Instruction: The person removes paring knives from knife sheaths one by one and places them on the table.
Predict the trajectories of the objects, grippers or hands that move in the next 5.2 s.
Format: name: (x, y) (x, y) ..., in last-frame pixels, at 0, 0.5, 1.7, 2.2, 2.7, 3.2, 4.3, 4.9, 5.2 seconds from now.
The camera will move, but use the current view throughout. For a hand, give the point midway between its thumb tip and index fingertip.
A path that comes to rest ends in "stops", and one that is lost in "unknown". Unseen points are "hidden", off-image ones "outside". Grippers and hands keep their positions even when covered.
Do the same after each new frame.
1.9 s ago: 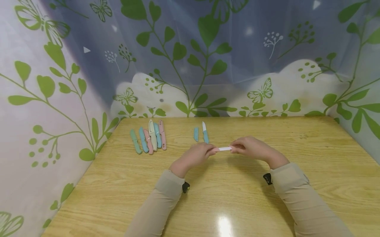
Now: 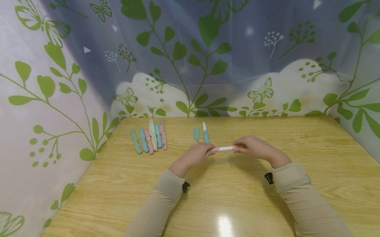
small pink knife with white blade: (218, 149) (217, 148) (215, 123) (216, 124) (217, 126) (219, 127) (217, 133) stops
small pink sheath: (236, 149) (238, 147) (240, 123) hidden hidden hidden (225, 132) stops
left hand: (216, 150) (214, 149) (214, 131) (216, 129) (214, 131) (218, 132) (185, 123) (168, 132) (172, 132)
right hand: (230, 149) (233, 147) (232, 123) (228, 130) (226, 134) stops

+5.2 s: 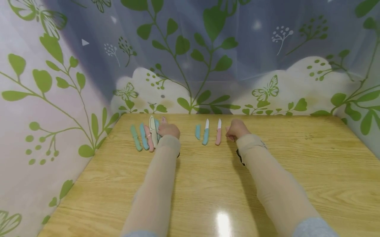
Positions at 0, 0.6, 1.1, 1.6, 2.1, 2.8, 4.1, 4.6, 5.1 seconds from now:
pink knife with steel blade: hidden hidden (168, 119) (190, 122) (207, 134) (215, 144) (221, 148) stops
long pink sheath with holes: (164, 120) (169, 120) (175, 113) (203, 116) (223, 131) (225, 142) (232, 146) stops
left hand: (172, 129) (173, 128) (170, 124) (190, 123) (207, 136) (217, 143) (222, 147) stops
right hand: (227, 136) (228, 136) (230, 132) (238, 118) (232, 126) (224, 143) (227, 147) stops

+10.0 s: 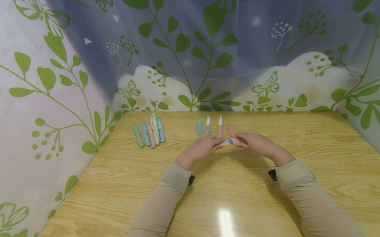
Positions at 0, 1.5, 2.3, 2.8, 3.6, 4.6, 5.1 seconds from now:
long pink sheath with holes: (236, 141) (238, 140) (239, 140) (241, 140) (242, 140) stops

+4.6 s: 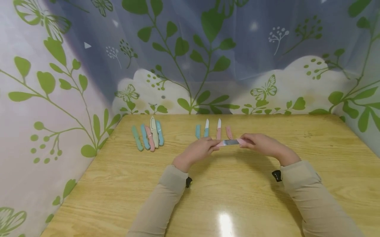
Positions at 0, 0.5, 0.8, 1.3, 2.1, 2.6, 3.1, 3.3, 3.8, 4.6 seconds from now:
long pink sheath with holes: (242, 142) (243, 141) (243, 141) (244, 141) (246, 140) (246, 140) (248, 140) (248, 139) (249, 140) (252, 138)
right hand: (237, 143) (237, 143) (238, 142) (239, 142) (240, 141) (240, 141) (241, 141) (241, 140) (242, 139) (245, 138)

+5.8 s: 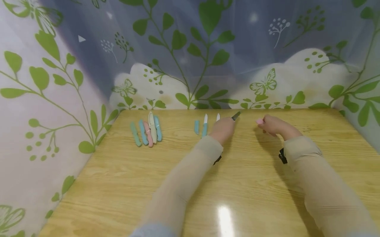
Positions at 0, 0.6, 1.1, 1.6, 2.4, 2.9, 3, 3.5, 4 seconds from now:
pink knife with steel blade: (232, 120) (242, 119) (241, 118) (241, 119) (241, 129) stops
long pink sheath with holes: (261, 122) (257, 123) (257, 131) stops
left hand: (229, 126) (239, 125) (242, 128) (240, 125) (199, 107) (180, 113) (177, 114) (165, 126) (167, 126)

